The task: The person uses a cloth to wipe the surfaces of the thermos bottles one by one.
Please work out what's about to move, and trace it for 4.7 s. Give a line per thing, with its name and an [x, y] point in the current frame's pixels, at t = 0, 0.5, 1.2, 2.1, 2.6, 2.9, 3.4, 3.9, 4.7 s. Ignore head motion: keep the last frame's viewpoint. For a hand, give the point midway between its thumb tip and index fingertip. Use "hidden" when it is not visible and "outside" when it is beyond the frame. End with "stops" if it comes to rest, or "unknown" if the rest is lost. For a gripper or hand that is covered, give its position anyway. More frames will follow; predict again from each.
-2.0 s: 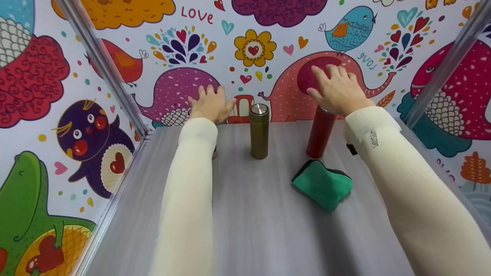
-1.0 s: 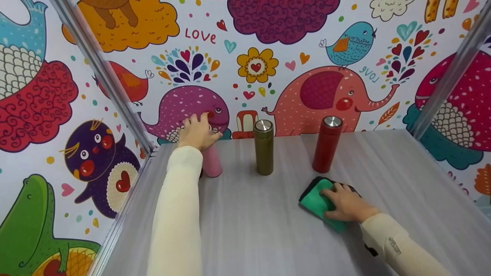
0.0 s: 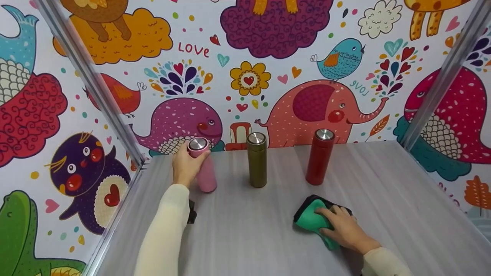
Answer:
green and black cloth: [315, 217] [322, 211] [317, 184] [307, 195] [295, 215] [293, 227] [296, 200] [293, 191] [294, 224]
pink thermos bottle: [204, 166] [228, 188] [275, 206] [282, 207] [280, 205] stops
left hand: [200, 150] [225, 168] [277, 188] [283, 191] [282, 191] [281, 191] [279, 192] [279, 194] [273, 195]
right hand: [317, 224] [324, 211] [318, 183] [308, 188] [294, 210] [292, 220] [297, 197] [294, 186] [289, 216]

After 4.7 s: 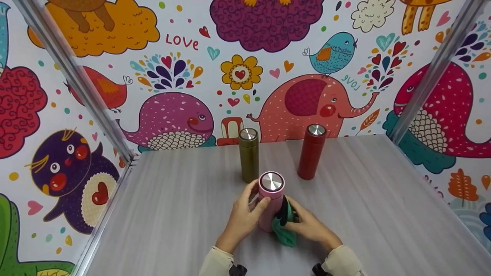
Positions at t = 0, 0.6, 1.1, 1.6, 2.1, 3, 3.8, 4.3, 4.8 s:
green and black cloth: [286, 221] [284, 197] [283, 189] [277, 216] [280, 197] [279, 196] [279, 206] [284, 182] [279, 195]
right hand: [281, 211] [282, 193] [279, 187] [274, 208] [276, 195] [274, 195] [276, 203] [283, 184] [275, 193]

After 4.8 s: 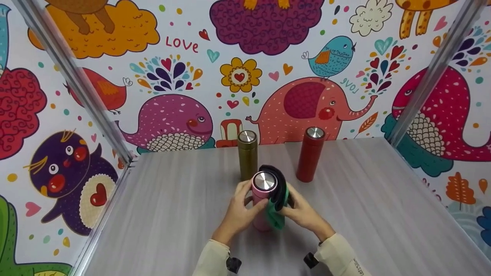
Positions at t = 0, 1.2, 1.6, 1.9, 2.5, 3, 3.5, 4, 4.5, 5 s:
green and black cloth: [278, 198] [281, 186] [280, 186] [278, 192] [265, 189] [280, 193] [265, 193] [267, 188] [279, 190] [279, 195]
pink thermos bottle: [262, 202] [262, 202] [262, 203] [261, 206] [262, 214] [262, 206] [262, 220] [262, 213] [262, 205] [262, 205]
right hand: [273, 196] [279, 186] [283, 187] [279, 201] [268, 195] [283, 200] [262, 204] [271, 191] [282, 194] [282, 201]

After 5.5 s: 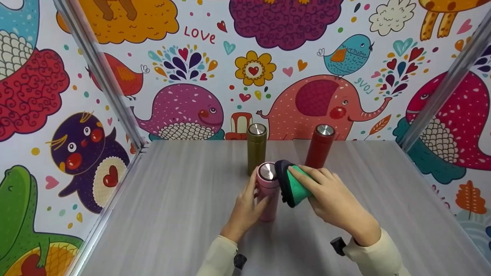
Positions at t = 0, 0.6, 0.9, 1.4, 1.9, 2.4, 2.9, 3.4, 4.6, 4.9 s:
green and black cloth: [294, 184] [310, 182] [308, 185] [299, 198] [297, 214] [299, 202] [295, 214] [295, 207] [299, 217] [304, 219]
pink thermos bottle: [268, 194] [251, 187] [241, 185] [242, 184] [239, 180] [243, 187] [238, 183] [240, 187] [222, 174] [201, 156]
left hand: [263, 185] [224, 188] [216, 188] [219, 188] [216, 186] [221, 190] [215, 188] [217, 190] [193, 177] [177, 156]
right hand: [297, 186] [314, 181] [314, 185] [301, 195] [300, 210] [299, 201] [295, 211] [295, 205] [300, 214] [306, 216]

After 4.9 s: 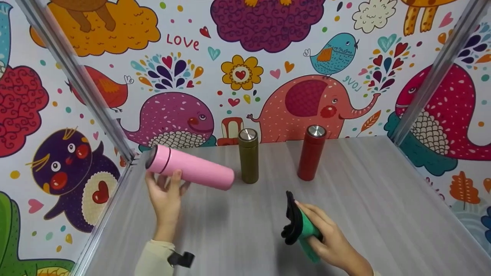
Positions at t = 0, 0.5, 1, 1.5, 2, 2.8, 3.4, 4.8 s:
green and black cloth: [301, 225] [307, 226] [308, 228] [306, 231] [310, 227] [308, 230] [309, 230] [306, 223]
pink thermos bottle: [191, 168] [179, 158] stops
olive green thermos bottle: [249, 156] [249, 156] [249, 156] [249, 156] [249, 156] [249, 156] [249, 157] [257, 210]
left hand: [166, 169] [167, 151] [171, 152] [170, 164] [199, 228] [221, 175] [244, 142] [257, 196]

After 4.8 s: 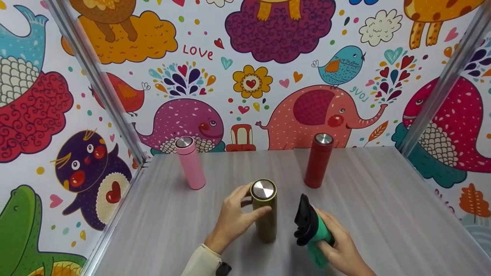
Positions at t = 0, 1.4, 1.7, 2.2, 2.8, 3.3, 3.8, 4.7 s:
green and black cloth: [312, 228] [282, 219] [281, 231] [284, 207] [284, 205] [282, 226] [283, 223] [282, 209]
right hand: [314, 225] [276, 213] [275, 223] [278, 204] [278, 205] [275, 217] [281, 214] [282, 207]

